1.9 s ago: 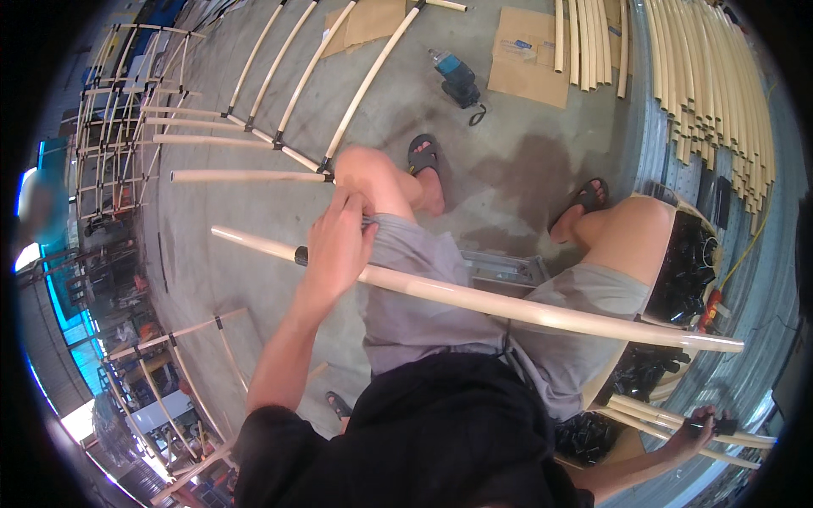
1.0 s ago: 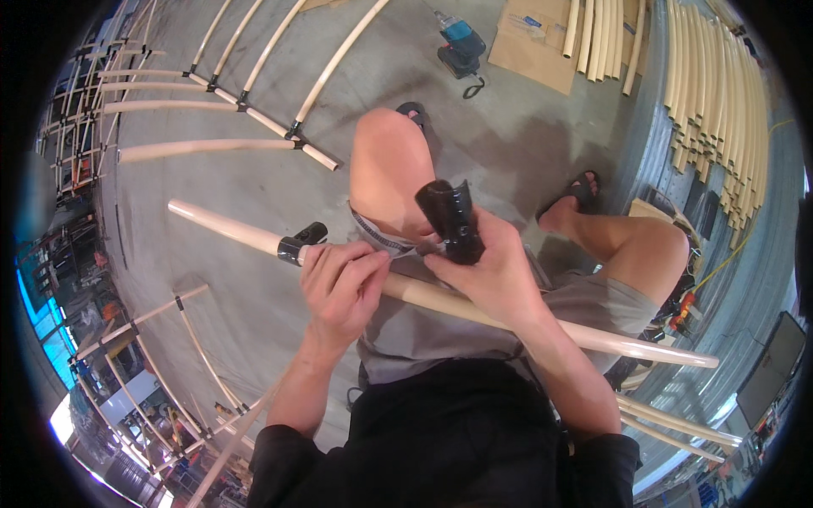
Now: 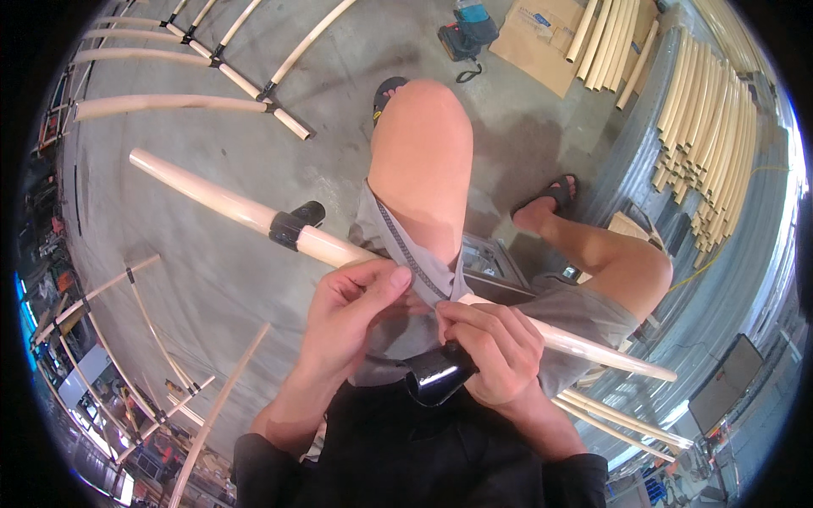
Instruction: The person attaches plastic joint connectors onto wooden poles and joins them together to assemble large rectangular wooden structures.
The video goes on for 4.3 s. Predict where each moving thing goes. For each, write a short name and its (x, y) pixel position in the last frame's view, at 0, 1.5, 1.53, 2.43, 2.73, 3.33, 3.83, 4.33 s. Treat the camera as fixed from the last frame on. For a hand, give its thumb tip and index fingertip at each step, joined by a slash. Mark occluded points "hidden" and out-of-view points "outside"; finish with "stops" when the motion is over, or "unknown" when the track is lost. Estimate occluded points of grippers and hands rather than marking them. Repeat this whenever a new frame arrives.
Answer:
black joint connector: (441, 373) (505, 285) (504, 285) (513, 262) (514, 258) (556, 256) (539, 262) (557, 271)
left hand: (396, 273)/(416, 275) (420, 294)/(419, 283) (419, 294)/(419, 283) (418, 293)/(422, 282) (418, 291)/(424, 278) (413, 292)/(420, 278) (421, 276)/(417, 284) (408, 259)/(408, 245)
right hand: (452, 332)/(458, 324) (453, 288)/(472, 274) (454, 288)/(469, 278) (452, 290)/(476, 288) (453, 287)/(472, 277) (509, 272)/(527, 260) (490, 280)/(506, 269) (544, 285)/(531, 258)

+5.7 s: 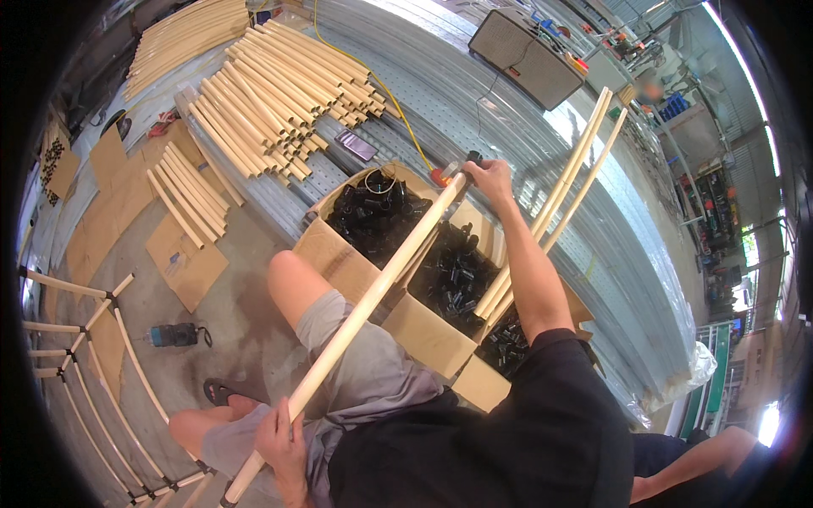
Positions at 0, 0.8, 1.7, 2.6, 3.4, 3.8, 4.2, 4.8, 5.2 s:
long beige pole: (338, 345) (328, 328) (276, 386) (295, 343) (318, 298) (319, 324) (297, 370) (288, 340) (278, 338)
black joint connector: (471, 165) (443, 178) (339, 296) (251, 393) (235, 405) (245, 409) (251, 418) (257, 378) (238, 380)
black joint connector: hidden hidden hidden hidden hidden hidden hidden (471, 232) (438, 210)
left hand: (301, 417)/(284, 399) (283, 406)/(269, 393) (335, 346)/(287, 311) (263, 394)/(250, 388) (239, 400)/(228, 391) (248, 399)/(230, 385) (254, 405)/(230, 414) (251, 353)/(247, 381) (222, 363)/(229, 375)
right hand: (466, 165)/(471, 174) (433, 179)/(437, 169) (348, 285)/(336, 270) (340, 277)/(338, 257) (488, 349)/(490, 347) (498, 316)/(505, 326) (521, 312)/(515, 317) (471, 207)/(463, 213) (435, 180)/(427, 183)

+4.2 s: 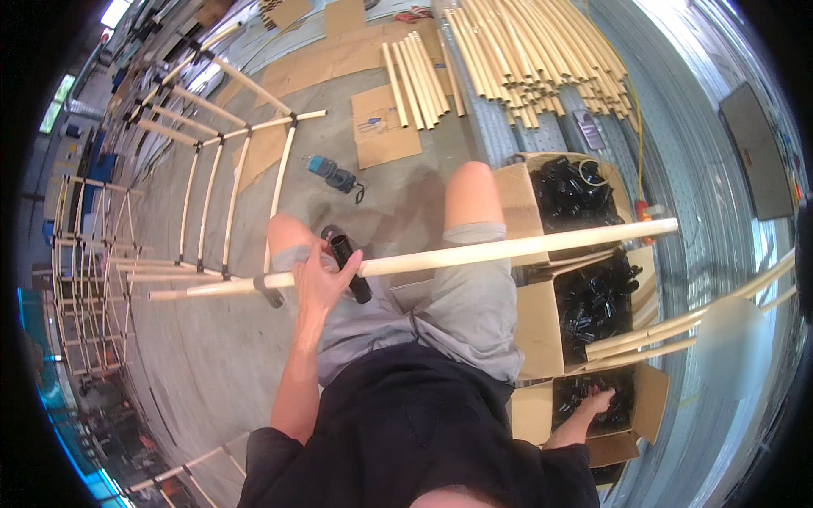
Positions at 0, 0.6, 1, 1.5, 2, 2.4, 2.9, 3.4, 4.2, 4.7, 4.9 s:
long beige pole: (419, 262) (433, 237) (427, 230) (419, 242) (443, 240) (456, 228) (456, 228) (456, 228) (456, 228) (555, 223) (554, 223)
black joint connector: (348, 264) (382, 242) (365, 232) (358, 246) (352, 246) (355, 227) stops
black joint connector: hidden (640, 273) (628, 232) (629, 235) (657, 247) (597, 259) (614, 234) (637, 218) (683, 211) (682, 218) (681, 218)
left hand: (361, 257)/(333, 249) (394, 220)/(370, 240) (363, 209)/(359, 225) (370, 258)/(349, 248) (366, 258)/(341, 226) (514, 249)/(536, 208) (588, 236)/(600, 220) (616, 216)/(624, 205) (661, 203)/(672, 196) (659, 211)/(663, 207) (656, 221)/(658, 217)
right hand: (614, 385)/(606, 385) (655, 251)/(645, 251) (641, 203)/(633, 202) (636, 205)/(633, 211) (647, 242)/(649, 242) (585, 274)/(596, 247) (607, 245)/(622, 228) (629, 231)/(646, 215) (680, 214)/(686, 208) (674, 219)/(679, 215) (674, 220)/(676, 218)

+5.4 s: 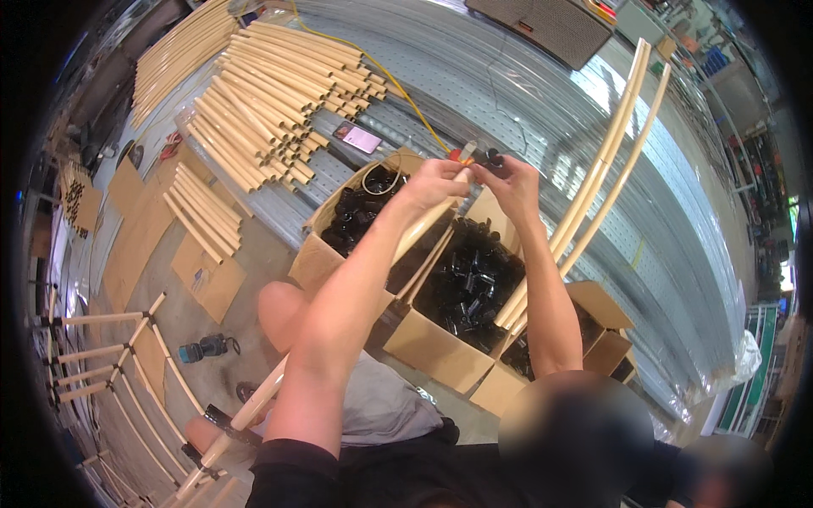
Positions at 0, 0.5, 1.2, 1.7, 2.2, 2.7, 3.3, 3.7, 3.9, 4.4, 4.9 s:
long beige pole: (330, 311) (323, 333) (314, 338) (333, 308) (315, 336) stops
black joint connector: (488, 160) (490, 161) (479, 158) (495, 158) (434, 199) (332, 247) (309, 270) (312, 275) (315, 279) (361, 254) (400, 212)
left hand: (472, 190)/(475, 172) (473, 186)/(466, 172) (472, 193)/(469, 174) (469, 195)/(461, 165) (410, 231)/(414, 188) (303, 267)/(325, 247) (283, 288)/(296, 254) (287, 297)/(293, 261) (289, 300)/(296, 263) (331, 282)/(328, 247) (372, 227)/(374, 201)
right hand: (477, 167)/(482, 161) (475, 167)/(483, 164) (469, 169)/(478, 166) (499, 145)/(496, 160) (434, 171)/(446, 211) (376, 259)/(378, 259) (327, 299)/(339, 282) (333, 307)/(338, 283) (339, 307)/(344, 284) (357, 271)/(359, 257) (401, 212)/(396, 209)

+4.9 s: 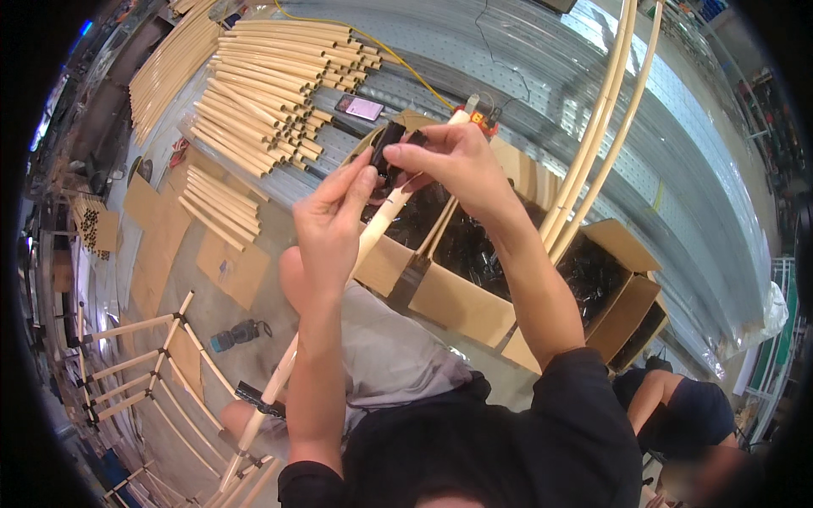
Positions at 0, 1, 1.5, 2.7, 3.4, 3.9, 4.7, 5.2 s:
long beige pole: (333, 292) (333, 292) (333, 292) (380, 231) (356, 269) (362, 267) (338, 296) (332, 328)
black joint connector: (395, 155) (405, 138) (470, 84) (474, 101) (470, 117) (474, 120) (480, 124) (466, 108)
left hand: (370, 173)/(369, 149) (390, 156)/(398, 156) (453, 94)/(456, 96) (459, 111)/(466, 115) (452, 117)/(460, 134) (459, 118)/(462, 138) (340, 276)/(321, 235) (309, 370)/(297, 370)
right hand: (394, 153)/(392, 154) (401, 151)/(407, 137) (466, 91)/(473, 80) (467, 108)/(477, 95) (462, 125)/(472, 117) (461, 131)/(473, 118) (467, 135)/(473, 124) (455, 117)/(459, 113)

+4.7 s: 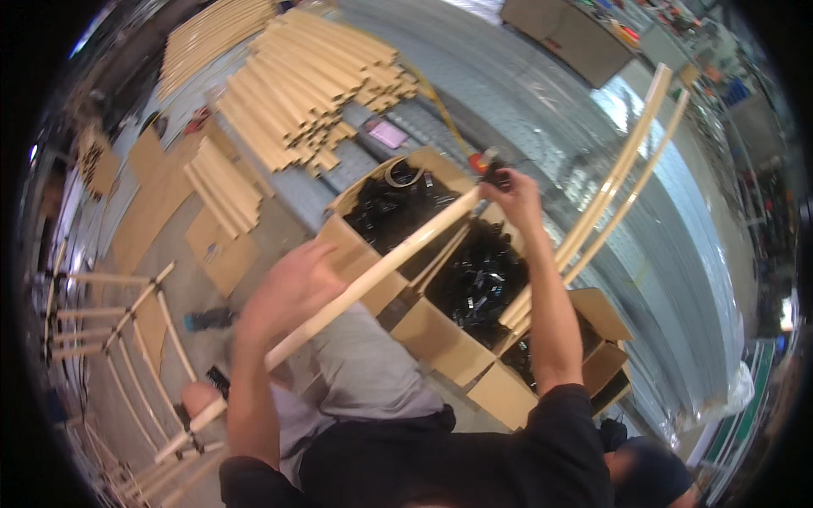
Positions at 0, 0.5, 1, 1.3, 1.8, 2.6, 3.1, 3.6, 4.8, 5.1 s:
long beige pole: (333, 310) (304, 340) (298, 340) (329, 316) (304, 321) (278, 351) (264, 354) (290, 336) (286, 341) (282, 336)
black joint connector: (497, 178) (488, 161) (520, 162) (487, 170) (367, 249) (289, 335) (254, 347) stops
left hand: (342, 291)/(330, 248) (282, 374)/(269, 371) (284, 366)/(274, 360) (281, 374)/(267, 372) (271, 363)/(259, 363) (294, 354)/(273, 356) (278, 359)/(264, 348) (274, 368)/(251, 357) (276, 367)/(259, 343) (273, 363)/(262, 339)
right hand: (482, 185)/(490, 176) (477, 166)/(480, 163) (501, 163)/(506, 160) (480, 173)/(486, 165) (360, 260)/(369, 236) (282, 341)/(283, 326) (231, 341)/(258, 335) (287, 353)/(287, 348) (277, 353)/(272, 343) (273, 337)/(271, 335)

